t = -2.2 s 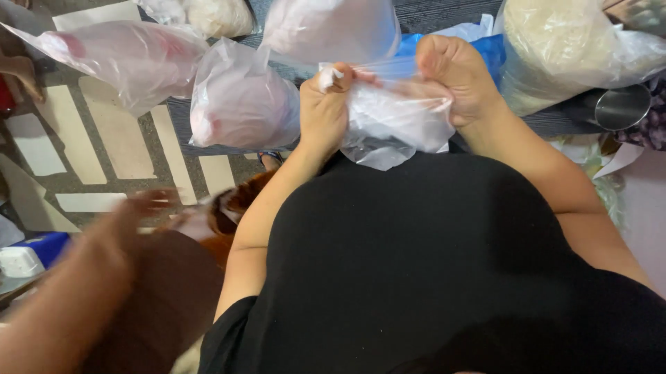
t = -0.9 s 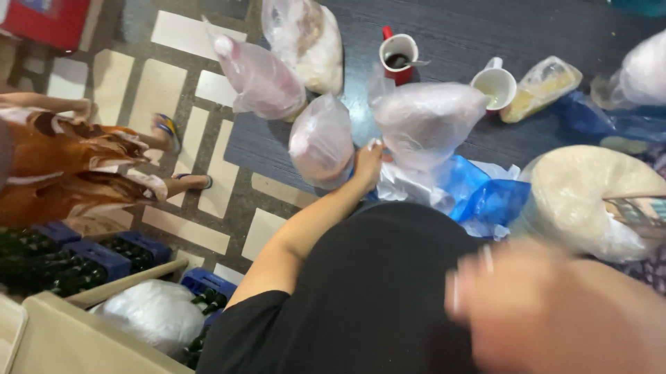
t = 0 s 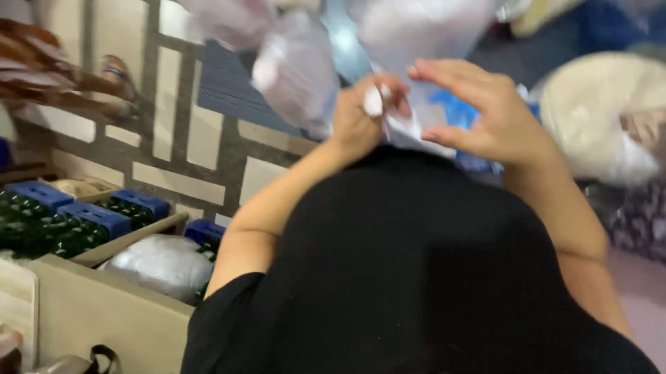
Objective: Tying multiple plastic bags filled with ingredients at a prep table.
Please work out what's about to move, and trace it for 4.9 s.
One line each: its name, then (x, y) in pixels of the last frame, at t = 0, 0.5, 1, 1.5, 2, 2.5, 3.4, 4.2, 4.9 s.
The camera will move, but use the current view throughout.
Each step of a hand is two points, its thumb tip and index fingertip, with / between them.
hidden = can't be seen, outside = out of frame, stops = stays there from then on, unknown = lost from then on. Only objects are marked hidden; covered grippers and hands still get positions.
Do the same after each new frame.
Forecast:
translucent white plastic bag: (416, 123) (443, 134) (443, 130) (447, 126) (442, 122) (430, 127) (408, 60) (422, 25) (422, 25)
left hand: (386, 92)/(403, 91) (415, 89)/(440, 82) (428, 100)/(425, 92) (414, 72)/(411, 93) (410, 80)/(414, 91) (394, 61)/(388, 95) (376, 54)/(375, 74) (375, 87)/(383, 87) (380, 82)/(387, 87)
right hand: (422, 137)/(418, 71) (445, 119)/(450, 125) (469, 106)/(472, 106) (468, 93)/(471, 115) (476, 81)/(465, 98) (465, 86)/(462, 106) (460, 25)/(468, 35) outside/(521, 316) (484, 239)/(447, 259)

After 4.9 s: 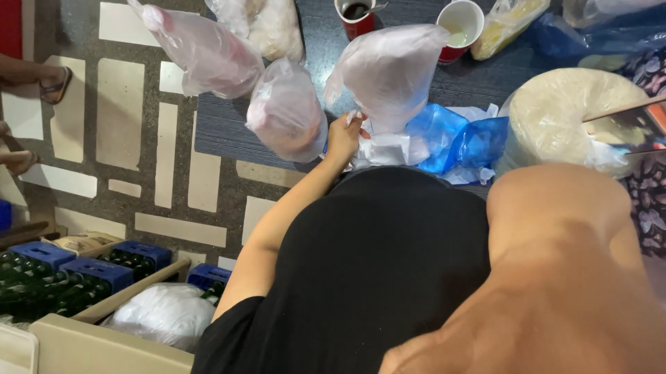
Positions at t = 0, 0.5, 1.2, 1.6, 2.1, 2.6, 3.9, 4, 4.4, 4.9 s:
translucent white plastic bag: (383, 150) (380, 152) (391, 131) (392, 139) (426, 137) (438, 146) (417, 132) (411, 137) (419, 131) (405, 143)
left hand: (360, 116)/(367, 119) (345, 120)/(363, 117) (352, 101)/(369, 107) (378, 110)/(378, 110) (370, 102)/(358, 131) (389, 107)/(385, 110) (408, 101)/(405, 91) (406, 98)/(405, 90) (398, 93)/(402, 121) (385, 100)/(377, 123)
right hand: (428, 236)/(413, 261) (392, 168)/(378, 115) (402, 134)/(416, 119) (406, 116)/(410, 114) (408, 133)/(412, 110) (427, 116)/(427, 113) (436, 86)/(433, 89) (439, 84)/(435, 95) (443, 76)/(440, 88) (433, 129)/(428, 131)

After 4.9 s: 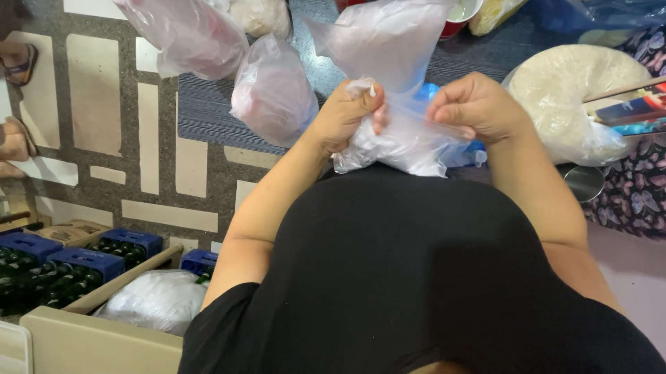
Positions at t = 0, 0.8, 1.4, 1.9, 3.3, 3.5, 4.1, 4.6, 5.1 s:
translucent white plastic bag: (406, 137) (385, 60) (381, 23) stops
translucent white plastic bag: hidden hidden (382, 125) (387, 121) (525, 119) (531, 120) (512, 93) (525, 87) (513, 99)
left hand: (382, 88)/(373, 111) (364, 75)/(370, 81) (380, 104)/(390, 81) (394, 94)/(388, 110) (412, 99)/(384, 84) (411, 99)/(403, 80) (408, 74)/(410, 75) (422, 90)/(422, 82) (410, 95)/(412, 95)
right hand: (432, 117)/(426, 120) (428, 32)/(431, 31) (437, 99)/(433, 86) (403, 115)/(417, 92) (427, 93)/(433, 95) (436, 92)/(438, 94) (434, 85)/(434, 95) (455, 70)/(447, 85) (463, 60)/(455, 78)

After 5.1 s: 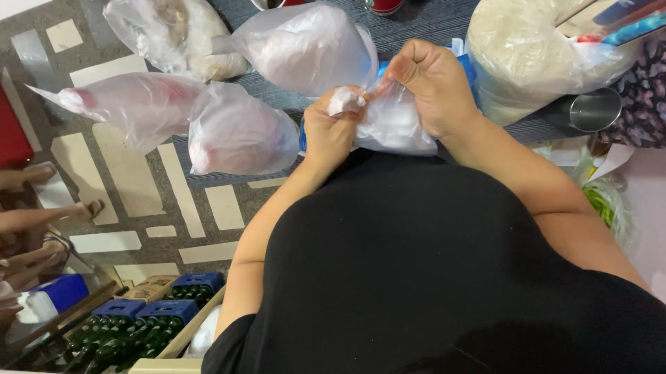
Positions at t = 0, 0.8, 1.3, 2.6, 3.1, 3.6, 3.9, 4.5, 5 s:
translucent white plastic bag: (393, 123) (362, 134) (344, 133) (323, 104) (332, 69) (324, 56) stops
translucent white plastic bag: hidden hidden hidden hidden hidden (362, 130) (364, 147) (361, 138) (366, 137)
left hand: (362, 102)/(364, 101) (348, 95)/(357, 104) (350, 86)/(361, 84) (281, 106)/(298, 108) (308, 81)/(304, 78) (321, 113)/(328, 117) (302, 117)/(317, 116) (336, 123)/(324, 124) (311, 104)/(331, 115)
right hand: (388, 60)/(392, 75) (369, 73)/(384, 82) (375, 74)/(383, 79) outside/(340, 6) (356, 45)/(354, 44) (405, 86)/(404, 82) (371, 125)/(351, 100) (379, 101)/(383, 101) (377, 95)/(395, 111)

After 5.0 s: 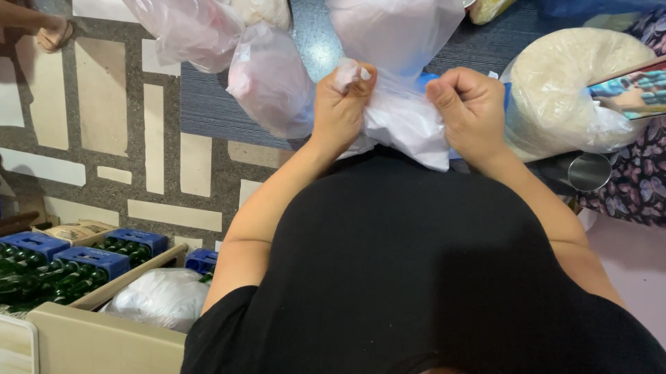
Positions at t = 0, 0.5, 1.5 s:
left hand: (366, 69)/(376, 90) (385, 76)/(390, 69) (375, 68)/(371, 98)
right hand: (431, 81)/(437, 105) (443, 64)/(440, 84) (424, 91)/(432, 104)

